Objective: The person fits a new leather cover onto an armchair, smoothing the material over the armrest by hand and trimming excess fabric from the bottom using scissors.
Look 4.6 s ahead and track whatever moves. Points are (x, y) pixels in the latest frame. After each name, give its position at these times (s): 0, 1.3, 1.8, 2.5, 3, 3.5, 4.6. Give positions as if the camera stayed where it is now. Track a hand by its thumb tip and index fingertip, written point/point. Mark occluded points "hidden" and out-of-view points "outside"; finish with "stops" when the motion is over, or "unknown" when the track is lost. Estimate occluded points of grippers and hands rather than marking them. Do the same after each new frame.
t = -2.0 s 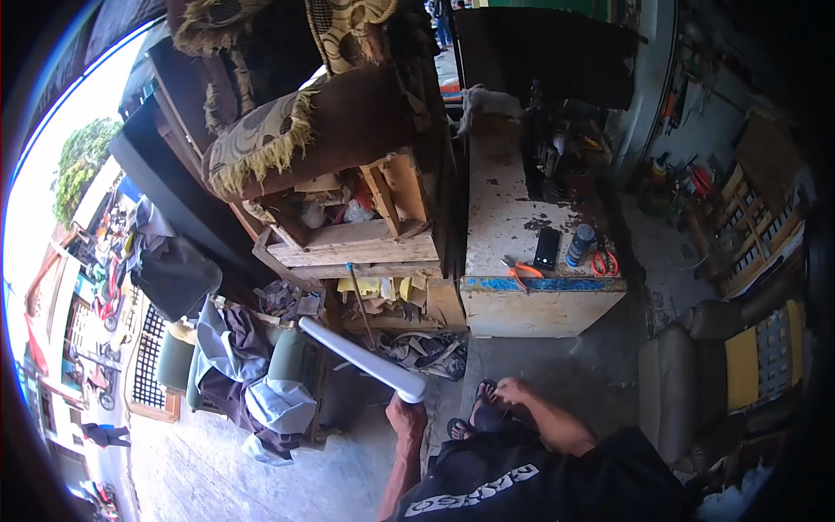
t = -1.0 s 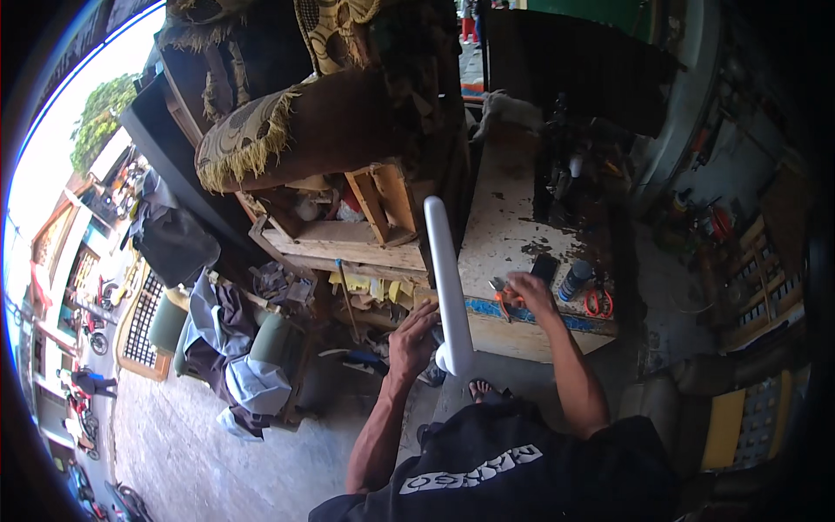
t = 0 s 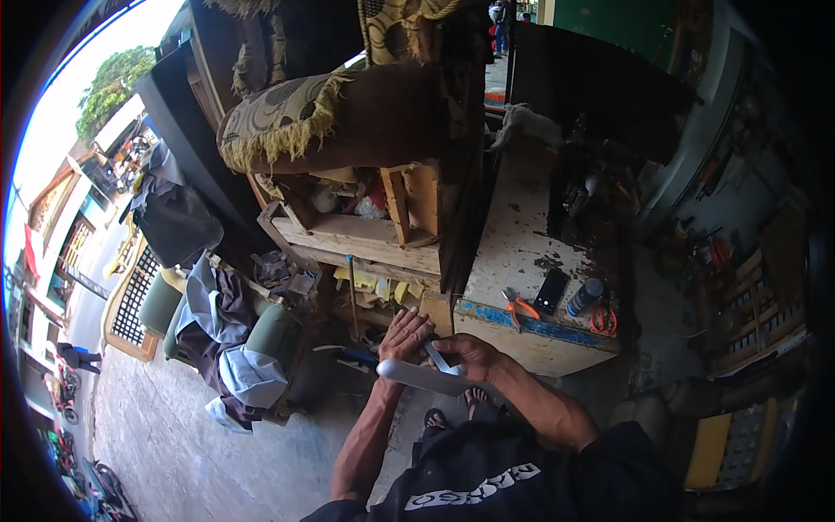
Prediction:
white lever handle with metal shaft: (425, 377) (439, 260) (449, 215) (453, 220) (449, 225) (462, 241) hidden
left hand: (426, 342)/(431, 321) (338, 58)/(327, 28) (361, 287)/(348, 269) (384, 333)/(372, 318) (382, 274)/(368, 257) (361, 231)/(350, 201) (556, 431)/(552, 426)
right hand: (437, 342)/(429, 348) (435, 278)/(436, 284) (431, 273)/(435, 277) (431, 270)/(435, 277) (425, 262)/(430, 269) (493, 311)/(495, 314) (602, 467)/(598, 469)

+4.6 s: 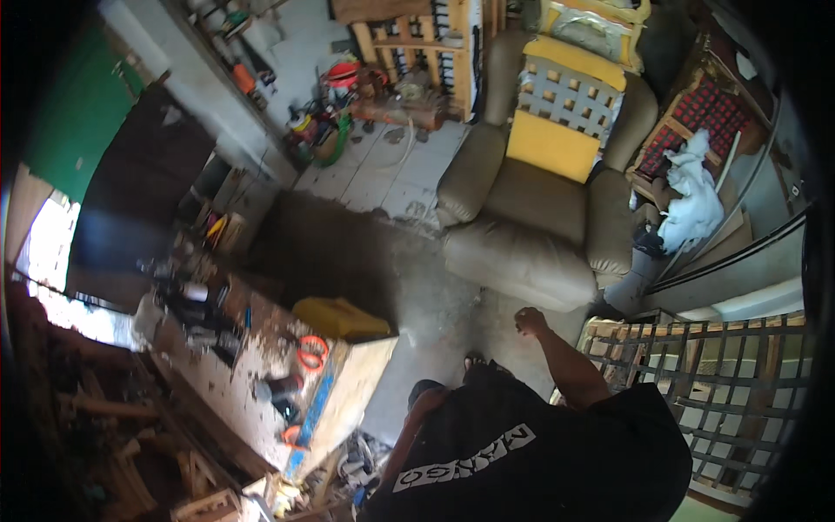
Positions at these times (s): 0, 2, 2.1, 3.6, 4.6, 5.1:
taupe leather armchair cushion cover: (519, 264) (504, 257) (506, 257) (497, 255) (497, 260) (503, 259)
left hand: (444, 390)/(440, 386) (468, 232)/(471, 230) (469, 233)/(472, 231) (467, 225)/(467, 221) (458, 228)/(459, 252) (454, 229)/(460, 245)
right hand: (513, 324)/(514, 328) (463, 254)/(462, 259) (465, 256)/(465, 260) (455, 252)/(453, 256) (455, 247)/(455, 252) (477, 263)/(488, 272)

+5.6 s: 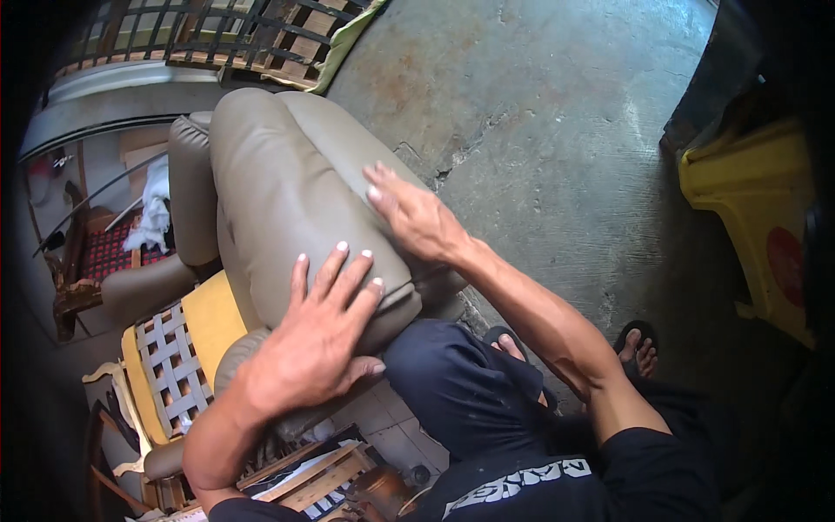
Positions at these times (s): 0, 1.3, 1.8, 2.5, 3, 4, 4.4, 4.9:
taupe leather armchair cushion cover: (311, 202) (190, 347) (187, 376) (250, 263) (253, 260) (260, 254) stops
left hand: (370, 358)/(376, 291) (345, 348)/(324, 244) (297, 313)/(285, 302) (300, 320)/(281, 309) (287, 333)/(274, 311) (317, 332)/(313, 267) (303, 313)/(306, 256) unknown
right hand: (372, 197)/(368, 171) (366, 261)/(362, 249) (351, 357)/(320, 339) (482, 224)/(456, 234) (482, 221)/(460, 229) (501, 237)/(492, 258) stops

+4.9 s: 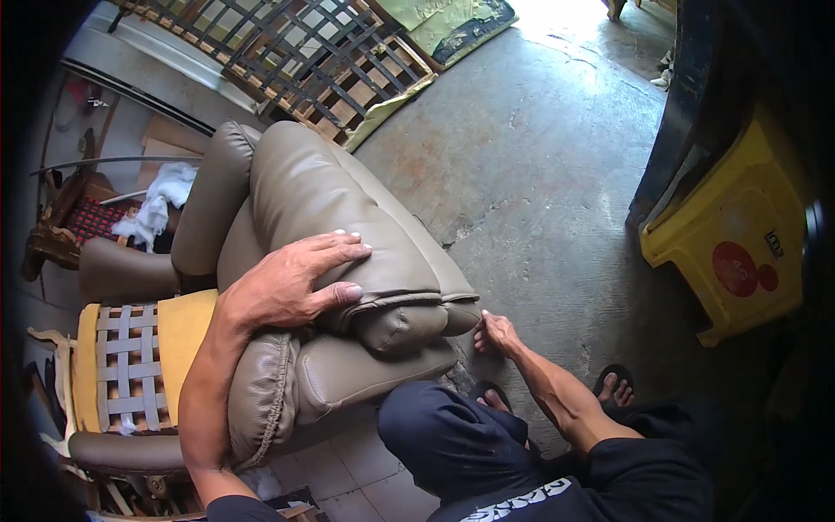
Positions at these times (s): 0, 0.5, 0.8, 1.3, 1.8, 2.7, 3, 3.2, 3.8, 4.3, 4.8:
taupe leather armchair cushion cover: (350, 222) (350, 222) (350, 222) (350, 222) (350, 222) (311, 228) (309, 220) (311, 221) (332, 219) (336, 213) (331, 227)
right hand: (485, 309)/(477, 328) (484, 310)/(477, 329) (483, 310)/(478, 329) (484, 310)/(476, 329) (484, 310)/(477, 329) (404, 261)/(408, 247) (404, 244)/(411, 239) (411, 259)/(412, 242) (443, 296)/(431, 255) (453, 308)/(439, 263) (402, 246)/(392, 228)

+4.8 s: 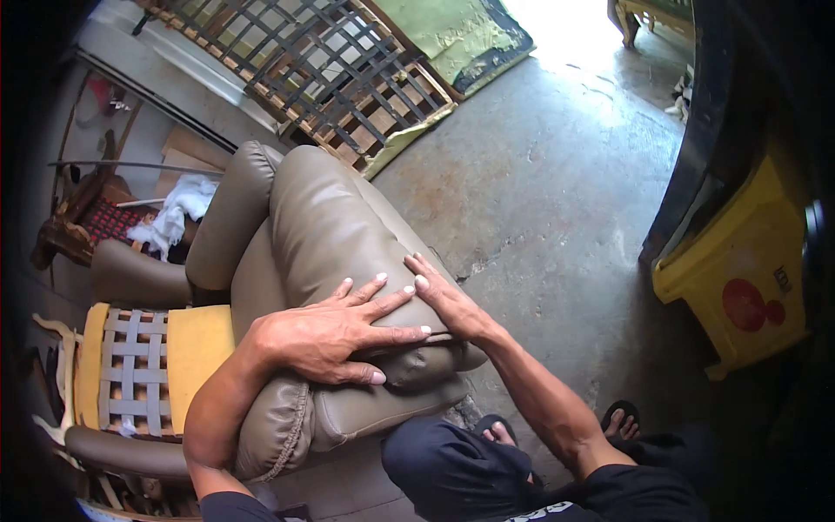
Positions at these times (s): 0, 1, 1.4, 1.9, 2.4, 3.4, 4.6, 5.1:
left hand: (384, 388)/(427, 336) (396, 393)/(444, 335) (411, 416)/(454, 353) (412, 435)/(449, 393) (410, 443)/(450, 406) (403, 411)/(450, 368) (408, 408)/(449, 369) (397, 421)/(445, 376)
right hand: (422, 281)/(412, 261) (322, 230)/(338, 209) (303, 259)/(292, 229) (326, 242)/(323, 211) (290, 254)/(287, 223) (382, 214)/(411, 226) (352, 215)/(396, 210) (346, 206)/(371, 196)

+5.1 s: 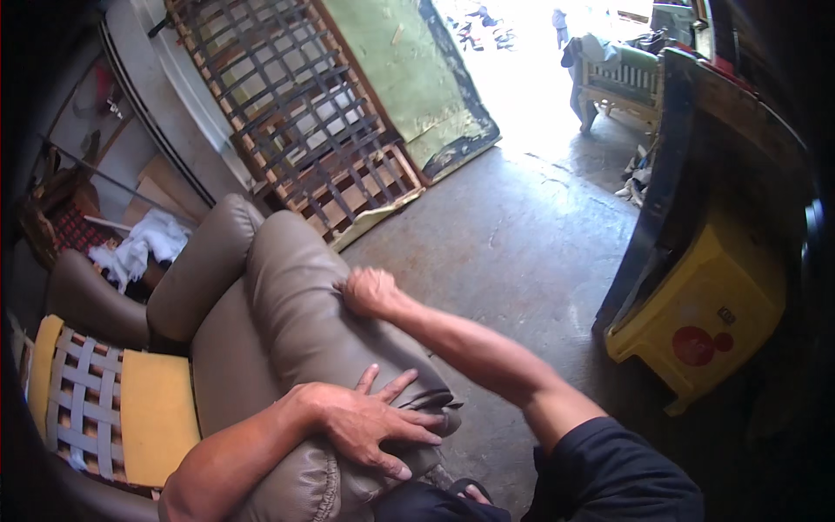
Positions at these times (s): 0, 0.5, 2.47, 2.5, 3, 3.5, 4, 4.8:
left hand: (404, 482)/(438, 439) (408, 498)/(441, 457) (418, 490)/(451, 461) (417, 487)/(450, 457) (396, 380)/(400, 339) (396, 398)/(401, 364) (409, 426)/(416, 374) (426, 425)/(440, 376)
right hand: (331, 280)/(352, 273) (320, 288)/(335, 263) (299, 248)/(314, 228) (307, 249)/(321, 229) (465, 329)/(465, 331) (471, 343)/(465, 339) (468, 343)/(464, 339) (497, 342)/(494, 341)

